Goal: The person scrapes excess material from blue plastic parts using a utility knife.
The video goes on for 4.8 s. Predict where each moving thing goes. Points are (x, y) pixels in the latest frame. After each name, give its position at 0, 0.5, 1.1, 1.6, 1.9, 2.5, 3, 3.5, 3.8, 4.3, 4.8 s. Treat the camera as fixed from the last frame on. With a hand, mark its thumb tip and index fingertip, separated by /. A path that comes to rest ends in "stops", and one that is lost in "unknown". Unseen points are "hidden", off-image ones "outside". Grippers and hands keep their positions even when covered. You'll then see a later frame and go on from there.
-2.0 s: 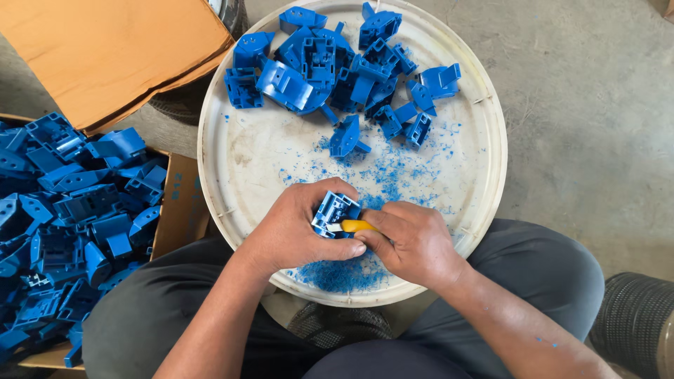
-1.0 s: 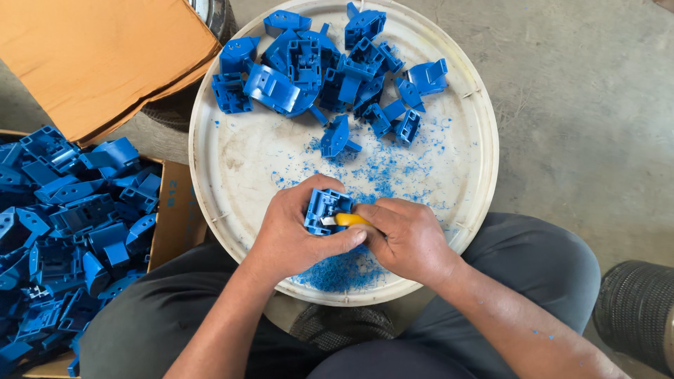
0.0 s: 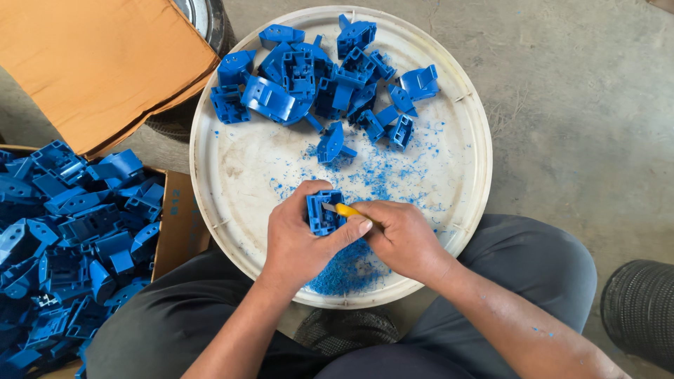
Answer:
left hand: (366, 224)/(336, 200) (354, 240)/(333, 196) (351, 244)/(335, 199) (351, 245)/(336, 201) (353, 240)/(333, 203) (344, 231)/(328, 192) (340, 235)/(334, 199) (339, 234)/(336, 203) (340, 233)/(335, 204) (358, 230)/(334, 203) (359, 234)/(331, 195)
right hand: (363, 226)/(347, 207) (355, 228)/(354, 214) (354, 231)/(351, 222) (352, 229)/(354, 218) (351, 230)/(352, 218) (356, 212)/(356, 220) (356, 218)/(360, 223) (352, 219)/(359, 225) (349, 221)/(348, 215) (354, 218)/(348, 193) (354, 213)/(360, 227)

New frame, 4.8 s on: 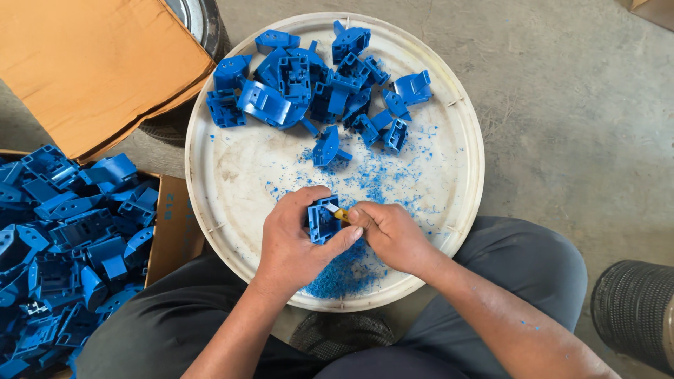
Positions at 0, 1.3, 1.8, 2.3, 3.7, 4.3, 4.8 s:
yellow utility knife: (342, 215) (347, 206) (346, 214) (345, 215) (343, 215) (340, 219) (340, 230)
left hand: (355, 233)/(327, 195) (350, 228)/(325, 193) (353, 236)/(329, 196) (351, 235)/(328, 196) (352, 234)/(328, 195) (347, 233)/(327, 198) (338, 244)/(333, 208)
right hand: (350, 214)/(357, 227) (355, 213)/(346, 205) (353, 223)/(346, 204) (352, 223)/(346, 201) (355, 222)/(345, 203) (351, 222)/(347, 218) (347, 234)/(343, 229)

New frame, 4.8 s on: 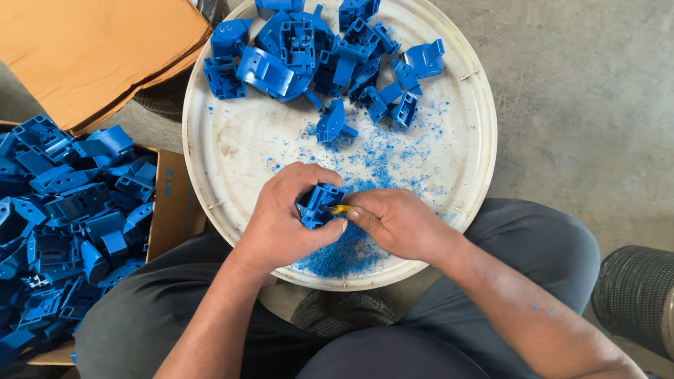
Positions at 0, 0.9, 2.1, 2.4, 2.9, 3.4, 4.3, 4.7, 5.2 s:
yellow utility knife: (341, 210) (349, 198) (384, 190) (384, 199) (391, 204) (384, 231) (357, 224) (354, 229) (353, 230)
blue plastic housing: (320, 205) (314, 199) (268, 220) (302, 219) (344, 217) (316, 227) (317, 233) (323, 236) (322, 237)
left hand: (339, 224)/(335, 186) (341, 227)/(331, 181) (308, 228)/(259, 188) (329, 235)/(295, 199) (315, 256)/(289, 203) (317, 211)/(310, 198) (332, 223)/(315, 207) (337, 225)/(325, 211) (335, 227)/(324, 212)
right hand: (348, 213)/(344, 209) (355, 205)/(349, 199) (364, 203)/(362, 191) (368, 215)/(362, 204) (373, 216)/(364, 195) (356, 265)/(350, 224) (365, 232)/(358, 225) (358, 235)/(353, 228) (358, 237)/(354, 230)

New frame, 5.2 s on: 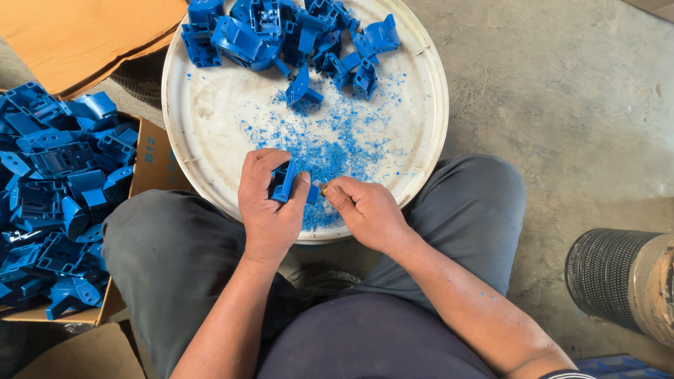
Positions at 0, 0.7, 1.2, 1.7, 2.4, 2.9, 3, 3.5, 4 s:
yellow utility knife: (324, 189) (324, 195) (331, 193) (344, 192) (358, 175) (340, 199) (339, 200) (340, 203) (344, 203)
blue plastic housing: (292, 183) (291, 185) (283, 175) (292, 185) (308, 200) (311, 203) stops
left hand: (304, 177)/(291, 158) (303, 176)/(290, 157) (299, 165)/(276, 153) (278, 157)/(287, 160) (293, 160)/(310, 176) (293, 164)/(311, 178) (297, 164)/(312, 181) (306, 167)/(316, 184) (302, 166)/(315, 183)
right hand: (328, 192)/(327, 192) (327, 197)/(327, 200) (333, 199)/(327, 192) (323, 204)/(332, 185) (338, 177)/(344, 187) (313, 217)/(338, 203) (313, 217)/(339, 205) (314, 217)/(343, 208) (315, 210)/(348, 208)

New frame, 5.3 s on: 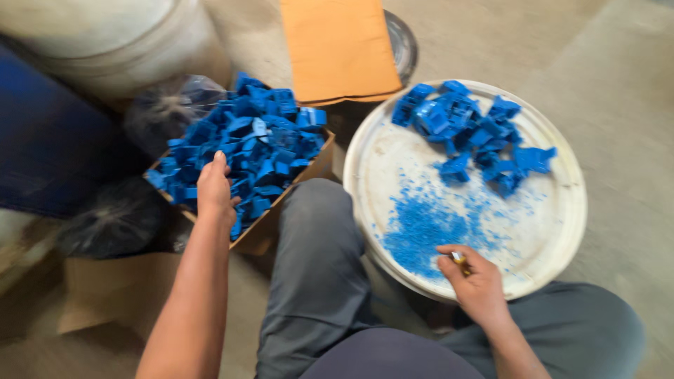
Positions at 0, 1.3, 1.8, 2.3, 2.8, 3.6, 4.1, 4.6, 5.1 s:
yellow utility knife: (459, 260) (457, 217) (465, 235) (427, 230) (428, 239) (423, 245) (421, 246) (418, 246) (417, 252)
blue plastic housing: (454, 169) (427, 208) (448, 214) (412, 220) (417, 227) (417, 233) stops
left hand: (215, 150)/(223, 161) (413, 207)/(404, 199) (428, 209)/(434, 200) (410, 196)/(414, 200) (420, 214)/(422, 213) (424, 223)/(426, 216) stops
right hand: (435, 255)/(434, 245) (441, 212)/(446, 212) (443, 232)/(450, 222) (433, 233)/(425, 227) (409, 245)/(419, 235) (390, 262)/(421, 250) (389, 259)/(421, 252) (389, 258)/(423, 260) (390, 258)/(421, 263)

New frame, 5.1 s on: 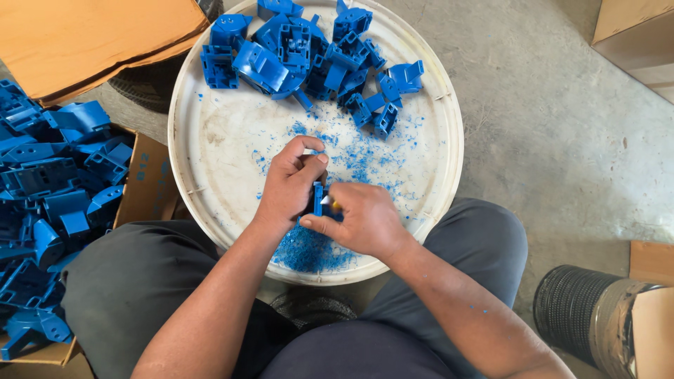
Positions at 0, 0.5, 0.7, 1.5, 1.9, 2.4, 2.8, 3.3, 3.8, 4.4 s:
yellow utility knife: (332, 203) (337, 195) (336, 197) (338, 196) (335, 200) (330, 202) (335, 202) (335, 206) (333, 211) (353, 187)
right hand: (303, 225)/(340, 212) (304, 232)/(336, 198) (304, 231)/(337, 201) (304, 229)/(338, 204) (302, 228)/(337, 203) (303, 225)/(342, 214) (303, 223)/(342, 211) (304, 223)/(345, 215) (303, 222)/(342, 218) (329, 192)/(349, 200)

